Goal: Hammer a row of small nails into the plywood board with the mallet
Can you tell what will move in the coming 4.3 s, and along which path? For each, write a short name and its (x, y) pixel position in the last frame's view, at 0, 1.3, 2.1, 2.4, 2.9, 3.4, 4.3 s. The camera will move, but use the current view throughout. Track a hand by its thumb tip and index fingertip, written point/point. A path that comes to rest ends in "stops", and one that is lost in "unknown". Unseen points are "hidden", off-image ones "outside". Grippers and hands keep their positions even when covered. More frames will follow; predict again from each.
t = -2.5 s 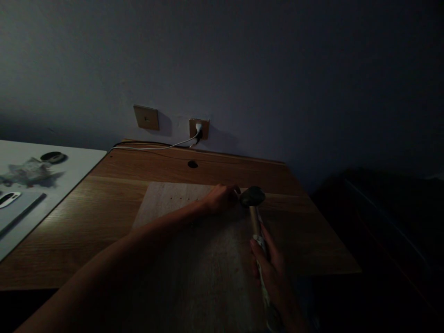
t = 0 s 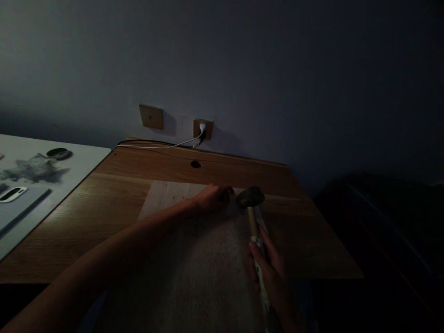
mallet with pale handle: (255, 240) (262, 253) (261, 253) (261, 254) (262, 256) (262, 257) (241, 239)
left hand: (224, 201)/(233, 196) (211, 215)/(214, 213) (213, 201)/(217, 203) (216, 199)/(220, 198) (217, 200)/(218, 201) (216, 201)/(223, 193) (215, 199)/(224, 191)
right hand: (250, 238)/(252, 223) (256, 254)/(259, 241) (256, 255)/(257, 239) (259, 255)/(258, 238) (256, 254)/(257, 240) (256, 256)/(260, 240) (231, 236)/(236, 219)

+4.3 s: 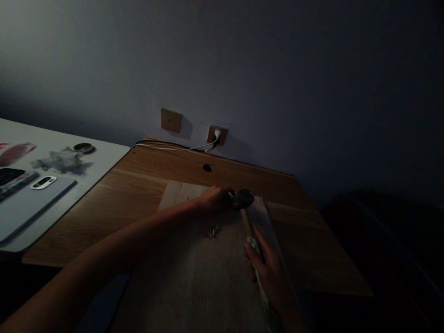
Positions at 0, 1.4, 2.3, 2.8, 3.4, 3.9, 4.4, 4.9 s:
mallet with pale handle: (253, 243) (261, 262) (260, 262) (256, 256) (244, 238) (248, 244) (253, 260) (253, 261)
left hand: (226, 203)/(234, 196) (212, 233)/(217, 237) (217, 203)/(223, 202) (219, 202)/(225, 199) (219, 203)/(227, 195) (216, 202)/(225, 194) (213, 232)/(220, 229) (212, 218)/(219, 220)
right hand: (245, 239)/(246, 223) (258, 267)/(260, 250) (259, 266)/(257, 249) (255, 258)/(255, 240) (237, 236)/(240, 219) (243, 243)/(244, 227) (250, 264)/(250, 248) (251, 264)/(250, 247)

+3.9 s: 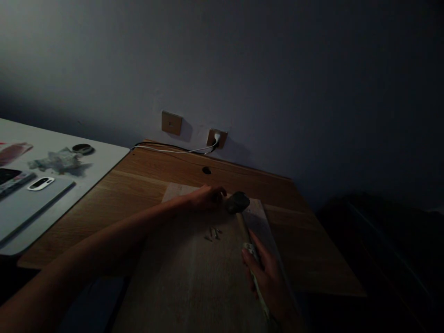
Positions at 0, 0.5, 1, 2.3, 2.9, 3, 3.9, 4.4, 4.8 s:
mallet with pale handle: (248, 247) (253, 262) (252, 264) (253, 265) (245, 254) (241, 245) (233, 240) (243, 260) (244, 261)
left hand: (216, 205)/(224, 197) (213, 235)/(220, 232) (212, 221)/(219, 223) (208, 203)/(214, 203) (209, 203)/(216, 200) (209, 204)/(217, 197) (209, 204)/(217, 194) (206, 233)/(209, 230) (202, 204)/(206, 204)
right hand: (243, 246)/(243, 230) (250, 266)/(249, 251) (251, 267)/(249, 250) (249, 266)/(250, 250) (242, 255)/(242, 235) (235, 245)/(237, 226) (226, 240)/(229, 222) (240, 264)/(239, 245) (239, 264)/(240, 245)

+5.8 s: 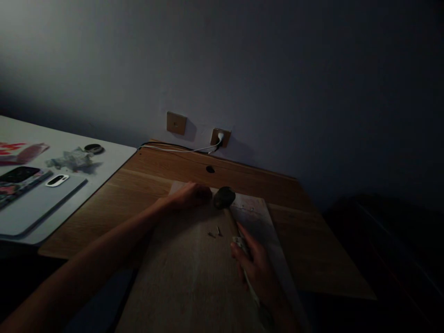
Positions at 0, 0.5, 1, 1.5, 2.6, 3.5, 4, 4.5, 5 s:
mallet with pale handle: (237, 240) (231, 234) (231, 233) (233, 237) (247, 258) (229, 231) (227, 230) (223, 231) (223, 233)
left hand: (204, 200)/(208, 201) (207, 203)/(212, 192) (206, 202)/(212, 193) (204, 201)/(210, 194) (201, 193)/(206, 195) (196, 199)/(204, 199) (199, 199)/(205, 193) (199, 199)/(206, 188) (197, 199)/(203, 191)
right hand: (232, 240)/(234, 222) (223, 231)/(227, 214) (223, 231)/(226, 214) (228, 236)/(230, 219) (242, 261)/(241, 242) (223, 229)/(224, 210) (220, 228)/(222, 210) (217, 230)/(218, 212) (216, 232)/(217, 214)

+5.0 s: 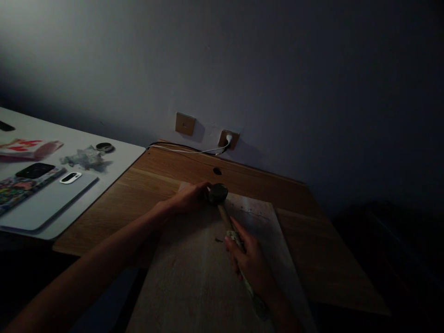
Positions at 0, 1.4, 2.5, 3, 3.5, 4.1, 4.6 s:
mallet with pale handle: (232, 237) (248, 260) (224, 233) (224, 234) (252, 259) (259, 273) (249, 268)
small nail: (209, 191) hidden hidden hidden hidden hidden (208, 200)
left hand: (205, 201)/(210, 192) (195, 198)/(198, 201) (200, 198)/(207, 190) (198, 198)/(205, 190) (197, 199)/(207, 191) (197, 200)/(207, 192) (181, 212)/(185, 201)
right hand: (224, 236)/(225, 217) (242, 259)/(242, 241) (217, 231)/(216, 210) (217, 232)/(217, 212) (247, 258)/(248, 245) (257, 280)/(255, 268) (271, 283)/(265, 270)

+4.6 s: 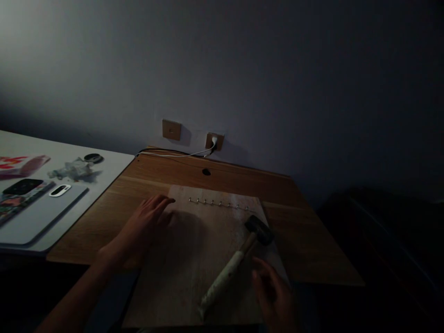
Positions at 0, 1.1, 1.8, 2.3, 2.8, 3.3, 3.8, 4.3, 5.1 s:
plywood board: (210, 254) (263, 247) (287, 248) (250, 252) (212, 255) stops
small nail: (246, 208) (246, 208) (246, 208) (246, 208) (246, 208) (246, 208) (246, 208) (246, 208) (255, 189)
small nail: (190, 200) (190, 200) (190, 200) (190, 200) (190, 200) (192, 198) (198, 190) hidden hidden
left hand: (171, 214)/(175, 203) (228, 261)/(231, 252) (263, 272)/(263, 253) (211, 254)/(215, 252) (173, 230)/(176, 224) (187, 198)/(194, 200) (197, 188)/(194, 192) (198, 198)/(197, 197) (196, 186)/(193, 191)
right hand: (255, 269)/(252, 259) (317, 260)/(316, 255) (345, 263)/(347, 264) (323, 283)/(313, 270) (286, 264)/(283, 253) (257, 204)/(254, 205) (246, 202)/(248, 204) (253, 189)/(250, 195) (252, 187)/(250, 193)

